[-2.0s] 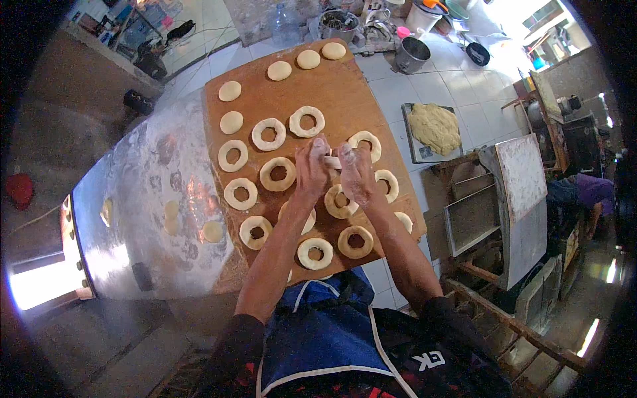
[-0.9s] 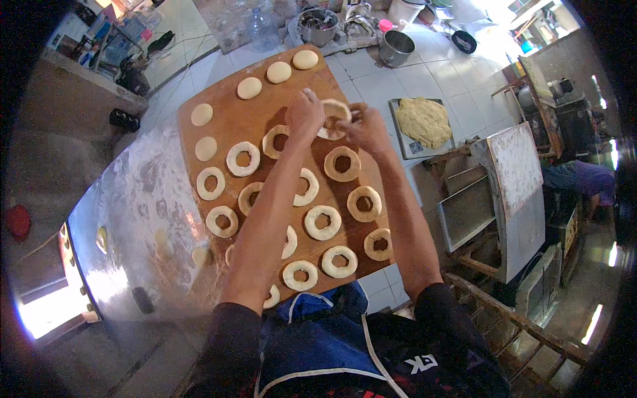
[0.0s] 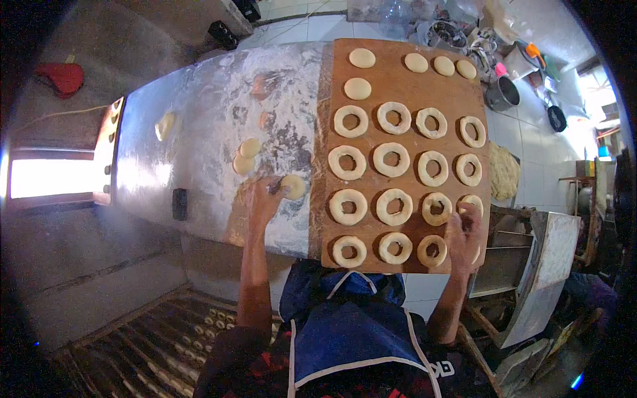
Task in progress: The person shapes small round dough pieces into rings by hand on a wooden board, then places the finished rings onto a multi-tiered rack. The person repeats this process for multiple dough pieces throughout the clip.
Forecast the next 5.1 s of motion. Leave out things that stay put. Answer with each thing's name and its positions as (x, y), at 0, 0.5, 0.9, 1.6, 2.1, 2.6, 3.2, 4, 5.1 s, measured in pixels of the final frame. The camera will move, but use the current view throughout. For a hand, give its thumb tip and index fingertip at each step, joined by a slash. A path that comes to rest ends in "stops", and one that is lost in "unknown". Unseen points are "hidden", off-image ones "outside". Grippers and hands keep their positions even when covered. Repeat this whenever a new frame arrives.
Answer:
dough piece: (292, 186) (286, 186) (260, 200) (266, 205) (271, 205) (292, 200) (361, 171) (476, 98) (465, 96)
left hand: (286, 191)/(278, 182) (287, 191)/(284, 176) (259, 205)/(261, 196) (262, 197)/(264, 195) (256, 185)/(267, 192) (278, 173)/(291, 185) (355, 150)/(358, 154) (461, 75)/(460, 83) (364, 93)/(354, 78)
right hand: (454, 213)/(460, 207) (296, 196)/(299, 179) (266, 206)/(268, 183) (277, 191)/(275, 206) (283, 197)/(292, 188) (300, 205)/(305, 187) (371, 164)/(375, 157) (490, 100)/(479, 103) (415, 62)/(420, 52)

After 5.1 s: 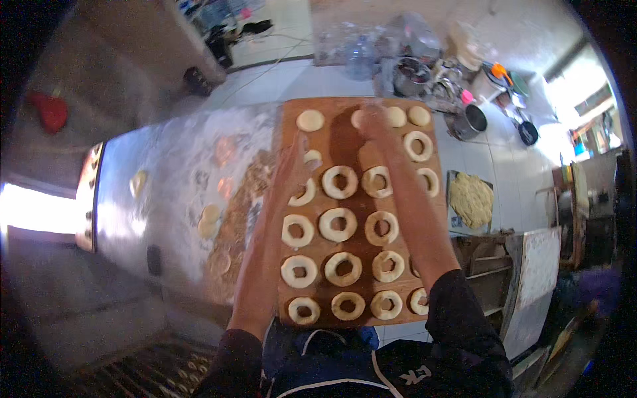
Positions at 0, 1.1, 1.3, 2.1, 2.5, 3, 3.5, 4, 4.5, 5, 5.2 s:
dough piece: (312, 159) hidden hidden (220, 262) stops
dough piece: (360, 119) (227, 241) (223, 249) (240, 256) (247, 260) (280, 254) (335, 233) (383, 196) (381, 144) stops
left hand: (311, 159)/(302, 143) (227, 247)/(230, 240) (227, 252)/(226, 244) (235, 242)/(239, 232) (237, 246)/(244, 251) (264, 231)/(279, 231) (324, 216)/(326, 217) (362, 170)/(370, 180) (370, 132)/(362, 132) (309, 186)/(301, 177) (221, 256)/(214, 250)
right hand: (367, 115)/(371, 103) (233, 247)/(236, 232) (229, 255)/(228, 236) (232, 245)/(241, 241) (255, 247)/(261, 243) (288, 248)/(292, 240) (346, 224)/(345, 230) (399, 179)/(388, 191) (390, 175)/(413, 154) (399, 195)/(405, 177) (372, 210)/(373, 196)

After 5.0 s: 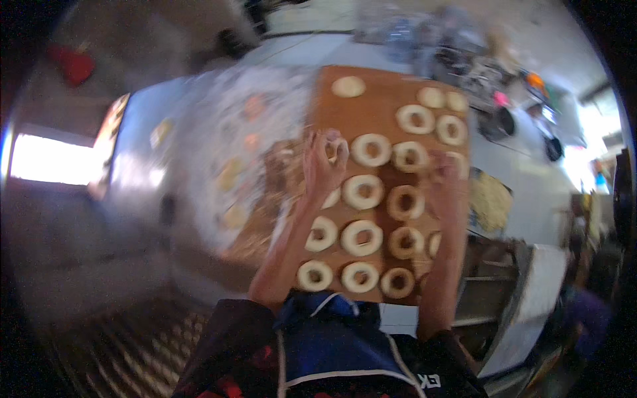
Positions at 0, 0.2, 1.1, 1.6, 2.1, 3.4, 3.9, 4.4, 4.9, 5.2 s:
dough piece: (234, 216) (236, 213) (239, 209) (235, 217) (266, 205) (340, 168) (375, 136) (373, 111) stops
dough piece: (348, 87) (348, 87) (348, 87) (348, 87) (348, 87) (348, 87) (348, 87) (348, 87) (345, 87) (285, 142)
left hand: (338, 146)/(332, 137) (237, 208)/(231, 200) (229, 217)/(230, 210) (227, 221)/(223, 208) (244, 190)/(256, 185) (318, 143)/(330, 151) (355, 103)/(360, 119) (360, 102)/(350, 102) (300, 159)/(293, 151) (199, 246)/(199, 243)
right hand: (427, 169)/(435, 152) (399, 179)/(402, 165) (238, 217)/(243, 202) (244, 197)/(244, 201) (262, 199)/(275, 184) (351, 153)/(348, 171) (393, 116)/(383, 125) (392, 122)/(406, 106) (348, 84)/(354, 79) (290, 149)/(293, 129)

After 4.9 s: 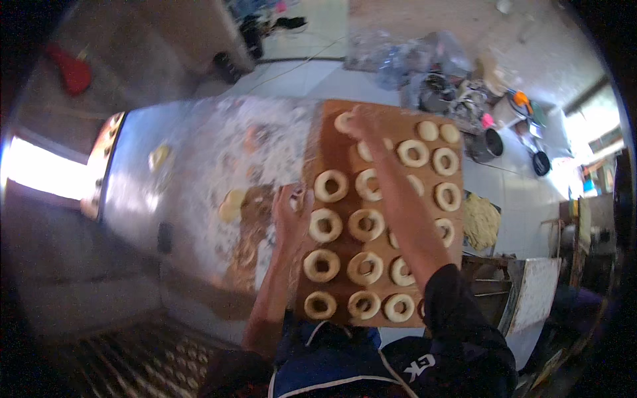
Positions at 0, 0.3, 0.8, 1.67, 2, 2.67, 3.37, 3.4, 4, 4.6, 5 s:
dough piece: (346, 122) (290, 179) (250, 247) (223, 260) (245, 257) (283, 247) (310, 237) (310, 235) (336, 141) stops
left hand: (306, 196)/(298, 188) (202, 279)/(201, 276) (231, 263)/(228, 256) (223, 259)/(223, 249) (237, 239)/(246, 239) (263, 228)/(283, 235) (284, 216)/(304, 224) (282, 214)/(304, 222) (305, 128)/(315, 135) (336, 136)/(326, 130) (250, 209)/(248, 205)
right hand: (349, 119)/(354, 114) (295, 186)/(298, 166) (261, 248)/(263, 234) (246, 244)/(243, 257) (251, 243)/(257, 243) (294, 238)/(300, 226) (328, 217)/(317, 224) (332, 215)/(317, 221) (331, 149)/(338, 146) (443, 136)/(452, 124) (439, 134)/(450, 125)

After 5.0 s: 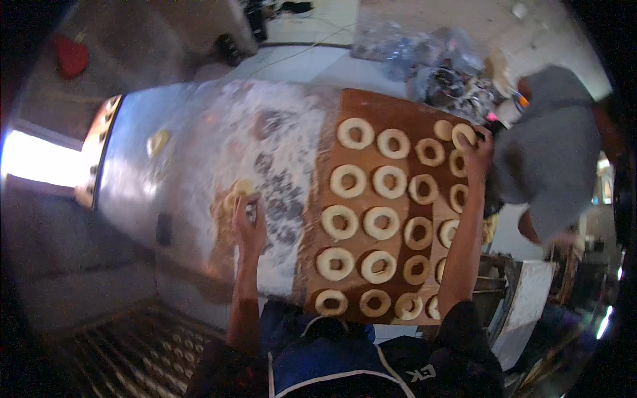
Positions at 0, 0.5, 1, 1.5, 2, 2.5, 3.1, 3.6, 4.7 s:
dough piece: (464, 136) (249, 238) (232, 250) (228, 270) (248, 252) (273, 245) (326, 216) (359, 116) (361, 102)
dough piece: (443, 129) (443, 129) (443, 129) (443, 129) (443, 129) (443, 129) (443, 129) (443, 129) (393, 132)
left hand: (260, 202)/(257, 197) (218, 264)/(218, 260) (238, 253)/(241, 246) (231, 270)/(227, 247) (230, 232)/(245, 239) (251, 221)/(272, 225) (298, 186)/(314, 198) (332, 93)/(342, 107) (272, 205)/(270, 202)
right hand: (457, 135)/(468, 127) (257, 228)/(260, 214) (243, 255)/(249, 237) (239, 254)/(237, 242) (254, 245)/(259, 230) (271, 238)/(285, 224) (346, 201)/(340, 194) (374, 98)/(365, 108) (390, 134)/(393, 121)

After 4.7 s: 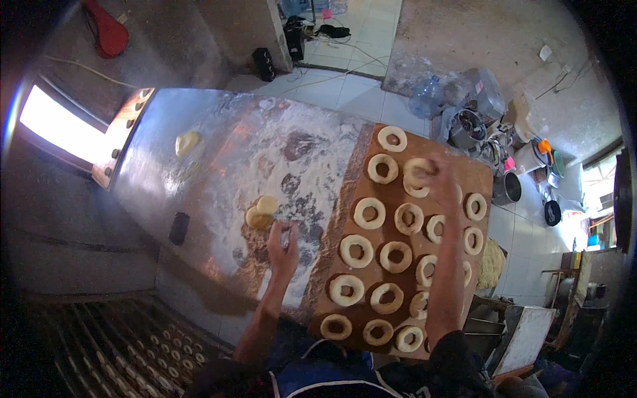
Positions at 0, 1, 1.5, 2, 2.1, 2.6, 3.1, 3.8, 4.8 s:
dough piece: (418, 171) (241, 248) (236, 253) (265, 268) (264, 267) (307, 262) (378, 229) (431, 152) (419, 156)
left hand: (294, 225)/(292, 222) (246, 249)/(248, 241) (232, 252)/(236, 230) (261, 246)/(266, 249) (266, 249)/(273, 251) (294, 231)/(305, 235) (368, 199)/(370, 212) (410, 129)/(402, 121) (279, 203)/(270, 186)
right hand: (415, 173)/(419, 160) (256, 251)/(261, 233) (268, 233)/(267, 230) (277, 249)/(283, 249) (279, 251)/(285, 250) (319, 250)/(327, 242) (396, 217)/(380, 217) (437, 152)/(448, 146) (302, 247)/(295, 231)

